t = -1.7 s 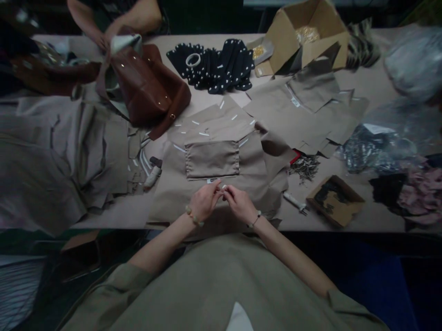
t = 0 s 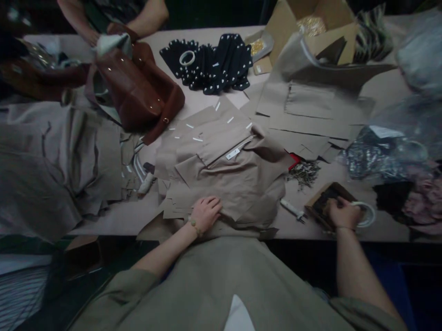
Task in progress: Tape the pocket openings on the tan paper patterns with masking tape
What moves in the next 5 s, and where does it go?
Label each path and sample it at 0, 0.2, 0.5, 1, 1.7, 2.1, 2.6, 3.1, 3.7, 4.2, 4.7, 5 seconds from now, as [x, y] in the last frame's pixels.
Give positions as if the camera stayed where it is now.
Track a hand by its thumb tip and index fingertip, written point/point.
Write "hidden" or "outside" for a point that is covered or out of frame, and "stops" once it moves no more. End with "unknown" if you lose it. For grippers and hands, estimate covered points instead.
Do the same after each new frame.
white masking tape roll: [363, 214] [354, 217] [336, 211] [304, 201] [241, 187] [242, 185] [242, 184] [242, 185] [243, 185] [242, 185] [238, 205] [229, 215]
tan pattern panel with pocket: [228, 167] [228, 166] [227, 167] [218, 204] [218, 202] [217, 200] [217, 200] [216, 203] [216, 204] [217, 203] [215, 208] [215, 208]
left hand: [219, 214]/[224, 206] [213, 211]/[218, 208] [212, 211]/[217, 211] [184, 221]/[186, 215] [215, 194]/[218, 191] [218, 194]/[220, 192] [219, 194]/[221, 191] [218, 194]/[220, 191] [216, 193]/[219, 193] [219, 194]/[216, 187] [233, 211]/[236, 204] [224, 216]/[226, 213]
right hand: [330, 196]/[330, 197] [320, 204]/[325, 206] [324, 199]/[328, 205] [298, 193]/[301, 191] [225, 194]/[224, 193] [225, 192]/[224, 191] [225, 192]/[224, 190] [225, 192]/[224, 190] [224, 193]/[224, 191] [222, 194]/[225, 192] [234, 216]/[241, 189] [228, 218]/[225, 212]

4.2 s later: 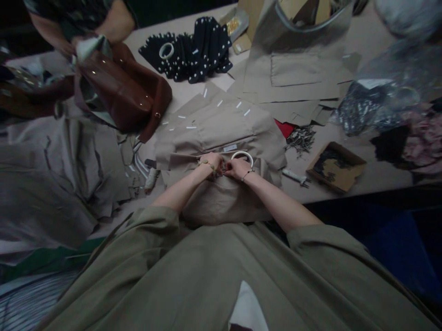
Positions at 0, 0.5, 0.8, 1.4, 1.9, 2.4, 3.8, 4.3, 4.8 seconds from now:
white masking tape roll: [242, 161] [240, 175] [233, 185] [245, 185] [255, 170] [268, 155] [347, 173] [335, 157] [220, 175]
tan pattern panel with pocket: [221, 184] [219, 183] [219, 183] [219, 183] [228, 183] [231, 182] [292, 46] stops
tan pattern panel with pocket: [225, 141] [225, 141] [225, 141] [225, 141] [225, 141] [225, 141] [207, 175] [206, 174] [202, 176]
left hand: [221, 175]/[217, 169] [237, 180]/[238, 174] [229, 186]/[230, 184] [231, 189]/[233, 189] [223, 176]/[226, 171] [229, 172]/[227, 168] [206, 176]/[199, 174] [214, 182]/[208, 178] [209, 184]/[212, 179]
right hand: [225, 174]/[227, 171] [239, 186]/[240, 160] [233, 187]/[229, 184] [234, 186]/[233, 189] [259, 160]/[259, 146] [250, 164]/[253, 159] [316, 173]/[318, 171] [306, 164]/[306, 163] [212, 182]/[213, 179]

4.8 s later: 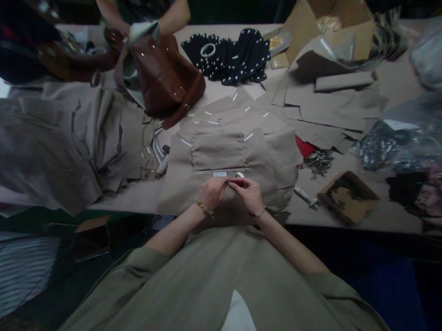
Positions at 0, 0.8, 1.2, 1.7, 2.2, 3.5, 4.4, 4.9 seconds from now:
white masking tape roll: [240, 177] [238, 159] [238, 158] [237, 158] [237, 161] [265, 122] [332, 171] [369, 199]
tan pattern panel with pocket: [220, 173] [217, 174] [217, 174] [217, 174] [218, 173] [222, 174] [251, 138] [332, 90]
small dark metal plate: [227, 181] [219, 172] [218, 172] hidden hidden [222, 174] hidden hidden
left hand: [226, 182]/[228, 178] [217, 175]/[219, 171] [217, 176]/[218, 170] [216, 175]/[217, 174] [218, 176]/[214, 167] [218, 174]/[219, 169] [192, 169]/[187, 166] [234, 194]/[237, 192]
right hand: [230, 181]/[230, 178] [222, 172]/[222, 170] [223, 172]/[222, 170] [219, 173]/[223, 170] [224, 173]/[222, 170] [253, 135]/[249, 123] [294, 101]/[302, 106] [338, 188]/[349, 182]

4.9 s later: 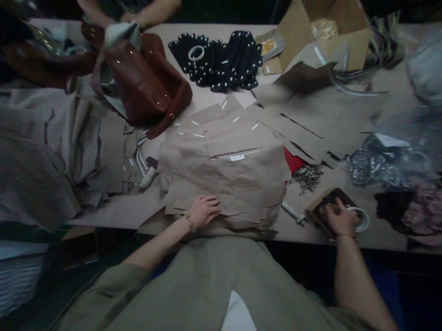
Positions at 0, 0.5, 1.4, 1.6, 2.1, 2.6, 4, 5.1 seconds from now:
white masking tape roll: [356, 219] [313, 209] [233, 191] [228, 183] [228, 182] [229, 182] [227, 181] [219, 212]
tan pattern panel with pocket: [231, 164] [224, 173] [213, 189] [211, 189] [212, 187] [212, 187] [212, 190] [304, 110]
right hand: [326, 205]/[337, 199] [321, 212]/[324, 213] [216, 200]/[214, 195] [213, 193]/[212, 192] [211, 192]/[211, 190] [211, 193]/[211, 189] [208, 193]/[213, 189] [212, 206]/[212, 207]

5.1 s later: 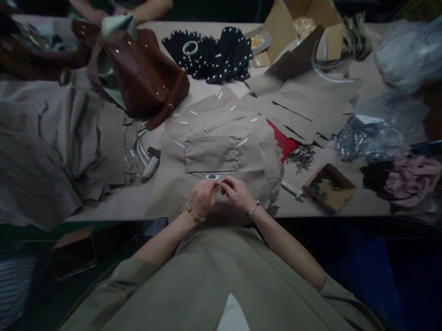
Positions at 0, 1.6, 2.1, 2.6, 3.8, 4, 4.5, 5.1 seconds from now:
white masking tape roll: [227, 187] [342, 194] [340, 195] [341, 196] [234, 180] [231, 164] [230, 161] [230, 160]
tan pattern panel with pocket: hidden [227, 156] [224, 157] [224, 158] [214, 179] stops
small dark metal plate: hidden hidden hidden hidden [222, 181] [214, 173] stops
left hand: [218, 187]/[220, 189] [209, 189]/[213, 186] [194, 181]/[199, 180] [192, 183]/[197, 183] [219, 183]/[222, 181] [209, 174]/[211, 173] stops
right hand: [220, 181]/[219, 185] [314, 187]/[314, 185] [316, 193]/[317, 193] [321, 190]/[320, 193] [224, 181]/[223, 182] [220, 173]/[216, 170] [215, 172]/[214, 172] [214, 172]/[214, 170]

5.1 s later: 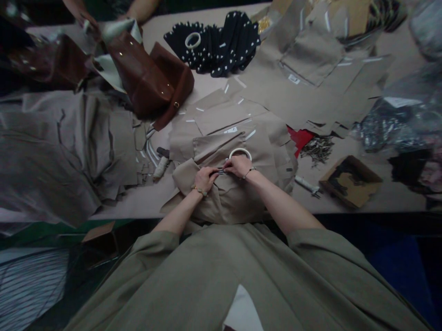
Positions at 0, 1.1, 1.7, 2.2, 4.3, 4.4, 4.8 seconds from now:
white masking tape roll: [240, 157] [239, 157] [231, 187] [251, 181] hidden hidden [257, 158]
tan pattern panel with pocket: [222, 177] [221, 177] [221, 177] [221, 177] hidden hidden [353, 66]
left hand: [218, 173]/[219, 171] [219, 173]/[216, 165] [226, 184]/[227, 186] [222, 184]/[225, 184] [201, 182]/[203, 180] [213, 173]/[215, 173] [227, 192]/[231, 192]
right hand: [224, 170]/[224, 168] [224, 171]/[226, 169] [229, 186]/[226, 180] [258, 169]/[254, 169] unknown

